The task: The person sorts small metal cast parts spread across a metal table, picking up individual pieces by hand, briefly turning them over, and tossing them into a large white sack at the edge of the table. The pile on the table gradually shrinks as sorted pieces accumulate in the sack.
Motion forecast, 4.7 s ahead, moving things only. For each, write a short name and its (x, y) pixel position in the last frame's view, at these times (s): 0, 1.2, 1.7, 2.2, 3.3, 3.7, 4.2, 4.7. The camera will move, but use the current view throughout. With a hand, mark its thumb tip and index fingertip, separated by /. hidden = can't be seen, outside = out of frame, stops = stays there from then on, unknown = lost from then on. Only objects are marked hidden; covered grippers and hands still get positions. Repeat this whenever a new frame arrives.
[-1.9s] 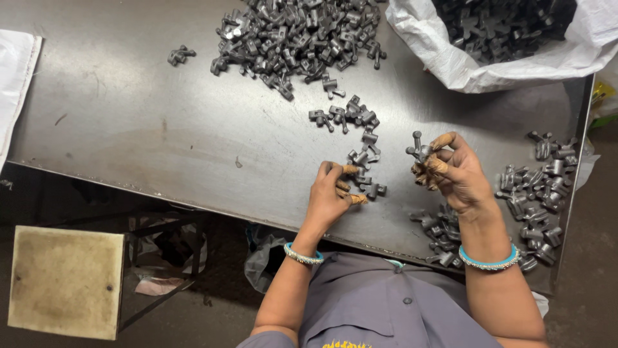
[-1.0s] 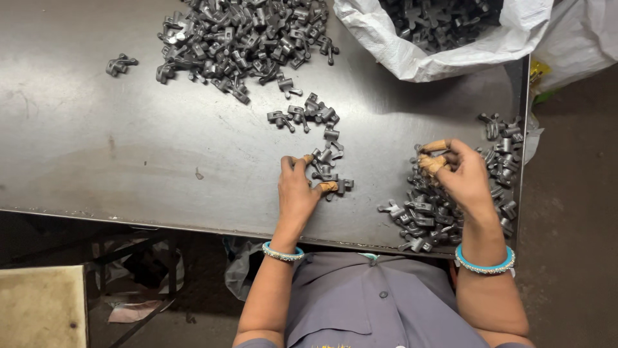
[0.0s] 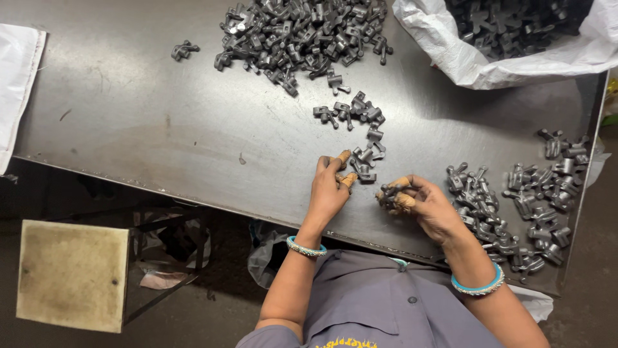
small metal cast part: (364, 173) (377, 177) (401, 163) hidden hidden hidden hidden hidden
small metal cast part: hidden hidden hidden hidden (375, 167) (383, 180) (394, 189) (404, 174)
left hand: (351, 178)/(348, 153) (362, 186)/(363, 165) (366, 171)/(358, 155) (334, 120)/(342, 63) (356, 192)/(341, 151) (357, 194)/(341, 147) (376, 199)/(379, 182) (372, 188)/(366, 174)
right hand: (397, 196)/(391, 188) (385, 180)/(385, 170) (409, 159)/(404, 135) (350, 170)/(348, 152) (403, 154)/(408, 131) (395, 190)/(380, 169) (402, 190)/(402, 179) (403, 165)/(407, 160)

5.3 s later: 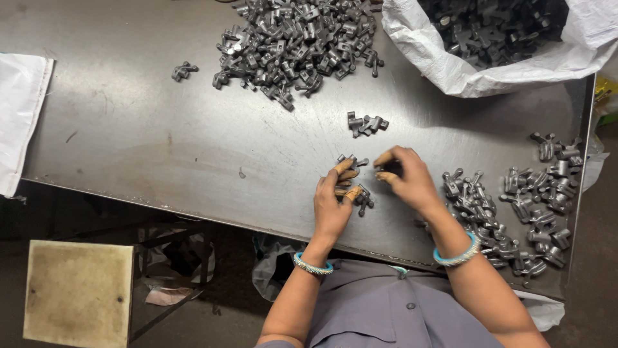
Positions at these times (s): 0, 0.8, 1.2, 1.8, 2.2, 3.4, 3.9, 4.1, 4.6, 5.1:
small metal cast part: (388, 167) (388, 186) hidden hidden hidden hidden hidden hidden hidden hidden
small metal cast part: (352, 162) (352, 162) (349, 159) (389, 189) hidden hidden hidden hidden hidden hidden
small metal cast part: (363, 199) (363, 199) (363, 199) (374, 199) (380, 199) (386, 194) hidden hidden hidden hidden
small metal cast part: (378, 124) (378, 124) (378, 124) (378, 124) (378, 124) (378, 124) (378, 124) (374, 131) (396, 186) (393, 190)
small metal cast part: (354, 122) (354, 122) (354, 122) (354, 122) (354, 122) (354, 122) (354, 122) (357, 131) (370, 183) (364, 187)
left hand: (355, 192)/(349, 162) (364, 195)/(350, 167) (337, 181)/(325, 161) (375, 204)/(362, 171) (367, 200)/(366, 191) (371, 189)/(374, 179) (367, 133)/(354, 98) (364, 141)/(360, 104) (358, 192)/(370, 164) (361, 193)/(358, 181)
right hand: (372, 172)/(376, 158) (395, 176)/(393, 169) (339, 173)/(340, 147) (400, 187)/(396, 174) (389, 193)/(386, 187) (396, 190)/(387, 183) (380, 109)/(392, 78) (363, 132)/(362, 112) (387, 200)/(396, 181) (391, 200)/(391, 182)

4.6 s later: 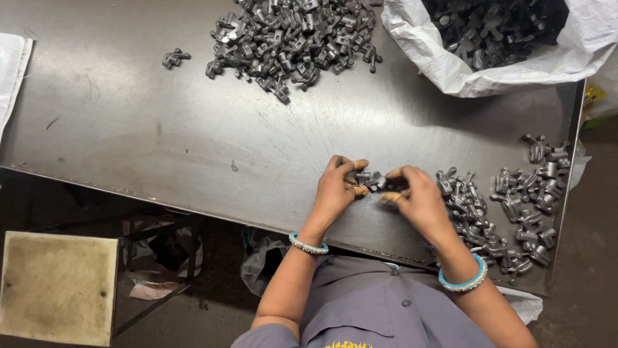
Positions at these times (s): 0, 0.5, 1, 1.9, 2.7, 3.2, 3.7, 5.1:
small metal cast part: (366, 179) (359, 182) (361, 186) (394, 181) (443, 98) hidden hidden hidden
heap of metal cast parts: (295, 41) (295, 41) (295, 41) (295, 41) (295, 41) (266, 2) (275, 19) (296, 39)
left hand: (353, 187)/(367, 160) (356, 188)/(353, 176) (366, 190)/(366, 178) (355, 168)/(372, 176) (331, 142)/(323, 131) outside (267, 26)/(242, 15) outside
right hand: (382, 196)/(392, 177) (386, 196)/(387, 178) (399, 194)/(395, 178) (404, 181)/(402, 160) (450, 92)/(451, 87) outside (254, 40)/outside outside

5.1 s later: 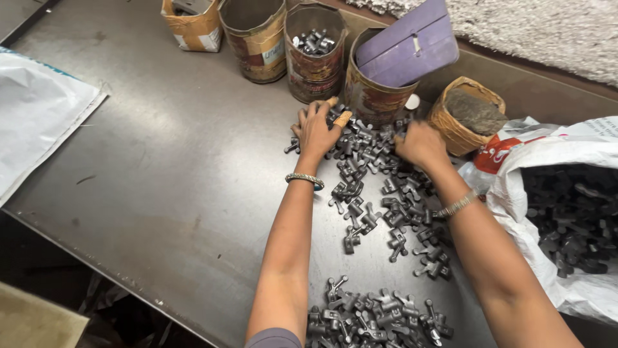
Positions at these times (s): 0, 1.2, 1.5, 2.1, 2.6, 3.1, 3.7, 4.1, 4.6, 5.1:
heap of metal cast parts: (379, 213) (384, 341) outside outside (384, 336) (387, 308) (384, 302) stops
left hand: (352, 115)/(342, 84) (380, 283)/(372, 263) (355, 176)/(320, 149) outside outside outside outside outside outside outside
right hand: (384, 133)/(406, 120) (392, 250)/(402, 233) (417, 189)/(456, 151) outside outside outside outside outside outside outside

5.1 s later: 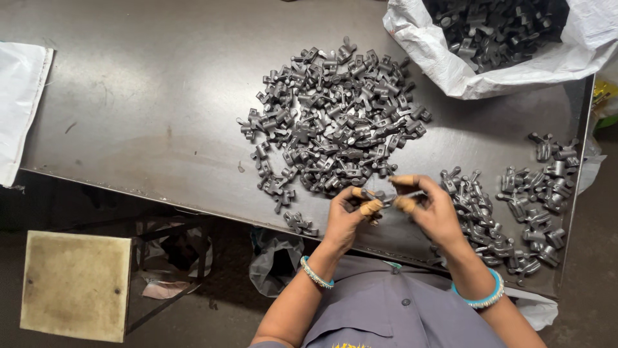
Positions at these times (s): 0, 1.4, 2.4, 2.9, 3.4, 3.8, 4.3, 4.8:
small metal cast part: (377, 201) outside hidden hidden hidden hidden hidden hidden
small metal cast part: hidden hidden (403, 185) (401, 195) (395, 199) (395, 202) hidden hidden
left hand: (376, 203)/(371, 198) outside (365, 166)/(371, 153) (382, 193)/(386, 191) (380, 198)/(382, 197) (367, 193)/(382, 203) (351, 192)/(329, 170) (349, 201)/(336, 173)
right hand: (396, 201)/(395, 181) (370, 192)/(361, 172) (418, 184)/(423, 173) (418, 195)/(411, 186) (411, 194)/(403, 195) (410, 199)/(399, 198) (406, 153)/(415, 128) (384, 170)/(376, 152)

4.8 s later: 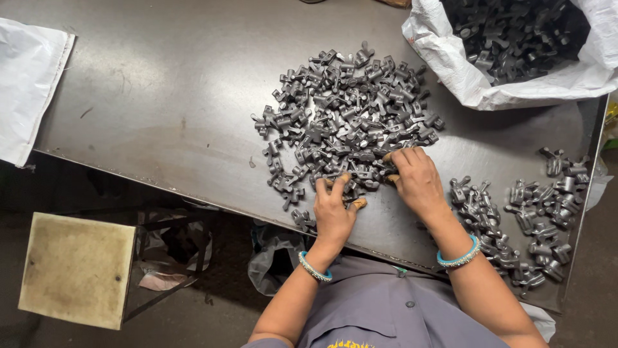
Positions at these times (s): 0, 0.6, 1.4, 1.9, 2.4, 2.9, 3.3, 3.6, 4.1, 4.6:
small metal cast part: (388, 168) (416, 172) hidden hidden hidden hidden hidden hidden hidden hidden
small metal cast part: hidden hidden hidden (384, 163) (409, 182) (433, 127) hidden hidden hidden hidden
small metal cast part: hidden hidden hidden hidden hidden hidden (400, 172) (407, 171) (407, 199) hidden
left hand: (357, 203)/(347, 175) (372, 210)/(362, 188) (381, 203)/(367, 194) (373, 193)/(367, 175) (389, 196)/(389, 177) (377, 194)/(374, 183) (375, 190)/(371, 179) (381, 192)/(374, 180) (373, 217)/(358, 192) (368, 216)/(362, 188)
right hand: (394, 175)/(388, 156) (418, 169)/(413, 158) (390, 155)/(379, 143) (383, 163)/(379, 147) (425, 177)/(418, 164) (434, 141)/(441, 124) (396, 185)/(396, 159) (407, 180)/(408, 164) (410, 196)/(405, 192) (396, 194)/(381, 176)

